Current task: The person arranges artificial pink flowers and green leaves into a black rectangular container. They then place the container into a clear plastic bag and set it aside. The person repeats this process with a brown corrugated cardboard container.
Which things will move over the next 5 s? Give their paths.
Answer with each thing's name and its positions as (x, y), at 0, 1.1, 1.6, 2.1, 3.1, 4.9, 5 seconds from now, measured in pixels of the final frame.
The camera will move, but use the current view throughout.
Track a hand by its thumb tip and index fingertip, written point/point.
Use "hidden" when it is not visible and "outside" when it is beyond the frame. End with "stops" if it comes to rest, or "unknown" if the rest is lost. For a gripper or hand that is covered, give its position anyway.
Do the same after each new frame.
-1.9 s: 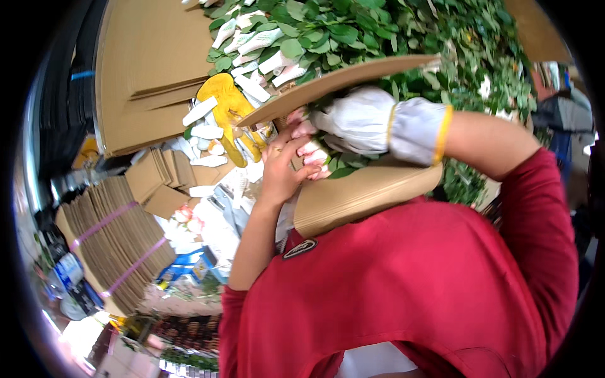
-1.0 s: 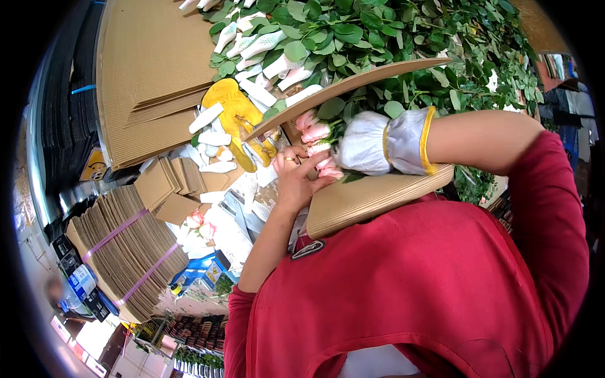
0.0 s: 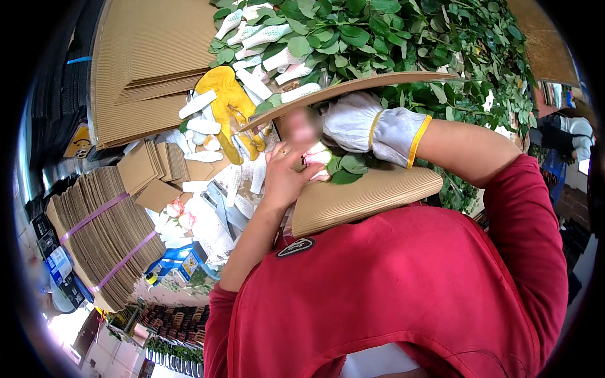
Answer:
long corrugated cardboard sheet: (156, 40) (156, 40) outside (313, 22) (307, 33) (318, 40) (305, 40)
small cardboard divider: (137, 168) (137, 168) (137, 168) (137, 168) (141, 169) (325, 141) (319, 144)
bunch of pink roses with leaves: (317, 149) (347, 141) hidden hidden hidden hidden hidden
left hand: (315, 166)/(309, 143) (329, 166)/(318, 130) (342, 167)/(330, 121) (308, 148)/(304, 161) (309, 181)/(305, 142) (313, 163)/(314, 156) (310, 171)/(313, 151)
right hand: (310, 140)/(314, 125) (327, 110)/(297, 78) (156, 62)/(166, 58) (344, 174)/(332, 150) (160, 198)/(153, 187) (388, 29)/(386, 22) outside

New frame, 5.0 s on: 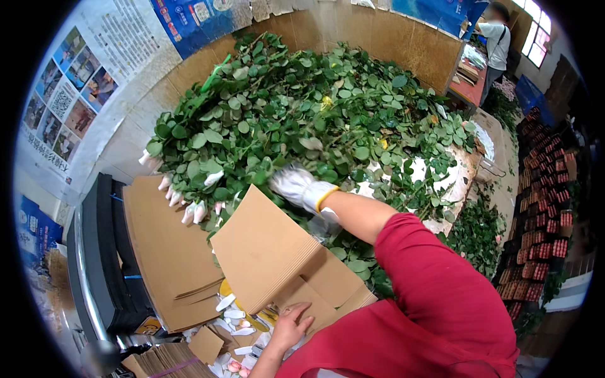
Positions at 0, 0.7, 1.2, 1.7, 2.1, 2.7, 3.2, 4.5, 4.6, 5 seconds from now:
long corrugated cardboard sheet: (265, 246) (267, 261) (264, 246) (267, 264) stops
pink rose with leafy stem: (260, 184) (249, 241) (342, 296) (337, 300) (338, 301) (339, 302) (334, 304) (335, 308) (335, 309) (340, 311)
pink rose with leafy stem: hidden hidden hidden (288, 45) (327, 296) (328, 301) stops
pink rose with leafy stem: hidden hidden hidden hidden hidden hidden hidden (278, 239) (264, 238) (250, 243)
left hand: (312, 317)/(310, 304) (311, 315)/(309, 303) (325, 323)/(321, 303) (318, 324)/(318, 313) (317, 323)/(311, 317) (317, 330)/(317, 320) (318, 327)/(314, 306) (323, 325)/(314, 306) (323, 326)/(315, 307) (327, 328)/(321, 310)
right hand: (287, 182)/(285, 180) (337, 198)/(321, 191) (304, 186)/(287, 170) (338, 96)/(322, 80) (393, 242)/(379, 230) (321, 106)/(314, 101) (309, 147)/(305, 145) (335, 185)/(331, 184) (308, 169)/(306, 168) (252, 144)/(249, 141)

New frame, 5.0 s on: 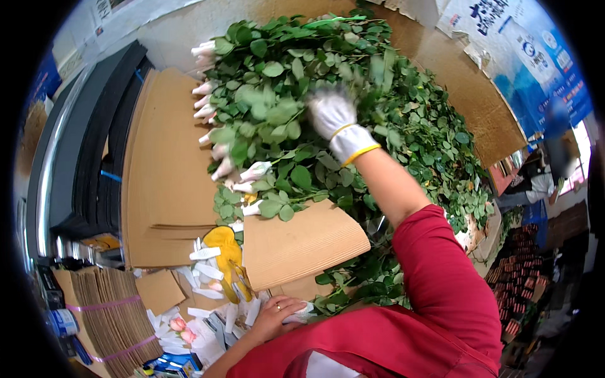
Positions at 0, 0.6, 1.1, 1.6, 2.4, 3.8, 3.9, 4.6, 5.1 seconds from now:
pink rose with leafy stem: (317, 312) (313, 309) (309, 311) (308, 313) (308, 317) (297, 318) stops
pink rose with leafy stem: (312, 301) (313, 300) (312, 299) hidden hidden (298, 299) (320, 306) (312, 314) (312, 314)
pink rose with leafy stem: (265, 123) (301, 89) (317, 279) (314, 294) (308, 291) hidden hidden (298, 290) (295, 294)
pink rose with leafy stem: hidden hidden (292, 115) (293, 103) (303, 272) hidden hidden (291, 277) (289, 281)
white mesh bud sleeve: hidden hidden hidden hidden hidden (294, 301) (315, 308) (310, 315) (310, 315)
left hand: (300, 324)/(305, 306) (298, 316)/(300, 294) (295, 316)/(301, 298) (303, 318)/(306, 308) (294, 310)/(294, 285) (301, 295)/(299, 269) (302, 294)/(298, 269) (269, 281)/(268, 283) (271, 273)/(272, 272)
right hand: (323, 109)/(320, 104) (408, 96)/(403, 83) (393, 265)/(384, 254) (334, 96)/(326, 83) (366, 187)/(366, 177) (329, 289)/(323, 278) (343, 293)/(332, 285) (328, 299)/(302, 286) (314, 300)/(289, 282)

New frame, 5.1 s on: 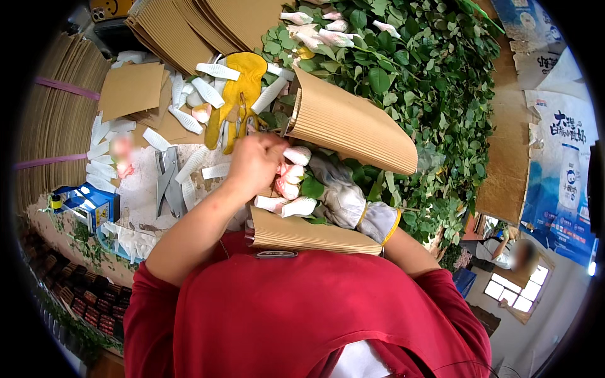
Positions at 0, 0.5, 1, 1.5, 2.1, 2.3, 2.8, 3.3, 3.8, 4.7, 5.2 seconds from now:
pink rose with leafy stem: (302, 207) (302, 207) (302, 207) (302, 207) (302, 207) (302, 207) (302, 207) (359, 204) (311, 180) (298, 145) (296, 153)
pink rose with leafy stem: (294, 174) (295, 176) (291, 172) (289, 171) hidden hidden hidden (280, 170) (281, 171) (285, 174) (284, 178)
white mesh bud sleeve: (269, 203) (269, 203) (259, 202) (265, 198) (261, 200) (244, 179) hidden hidden hidden hidden hidden
white mesh bud sleeve: (299, 207) (299, 207) (299, 207) (299, 207) (299, 207) (299, 207) (240, 196) hidden hidden hidden hidden
left hand: (279, 137)/(277, 138) (282, 148)/(281, 142) (238, 205)/(238, 192) (265, 206)/(268, 197) (258, 206)/(258, 200) (220, 181)/(218, 174) (211, 204)/(208, 195) (266, 213)/(282, 186) (272, 202)/(282, 190) (275, 182)/(288, 160) (271, 184)/(291, 161)
right hand: (311, 193)/(297, 157) (311, 205)/(302, 164) (312, 208)/(296, 178) (316, 211)/(309, 196) (307, 213)/(304, 201) (312, 212)/(308, 202) (305, 217)/(299, 201) (372, 218)/(368, 196) (319, 189)/(319, 177) (324, 165)/(325, 153) (318, 169)/(316, 157)

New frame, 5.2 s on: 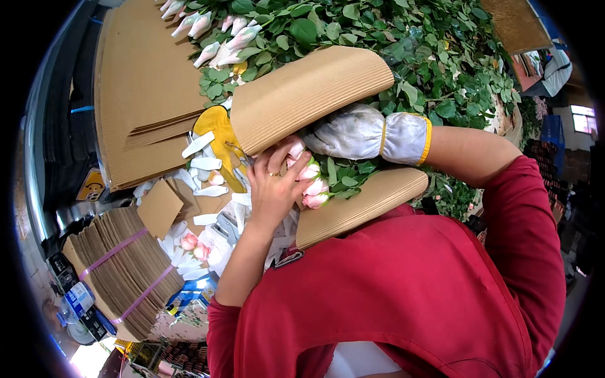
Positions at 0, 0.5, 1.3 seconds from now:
left hand: (305, 183)/(302, 155) (287, 208)/(279, 184) (308, 199)/(296, 166)
right hand: (325, 144)/(315, 136) (381, 179)/(354, 159) (332, 186)/(339, 180)

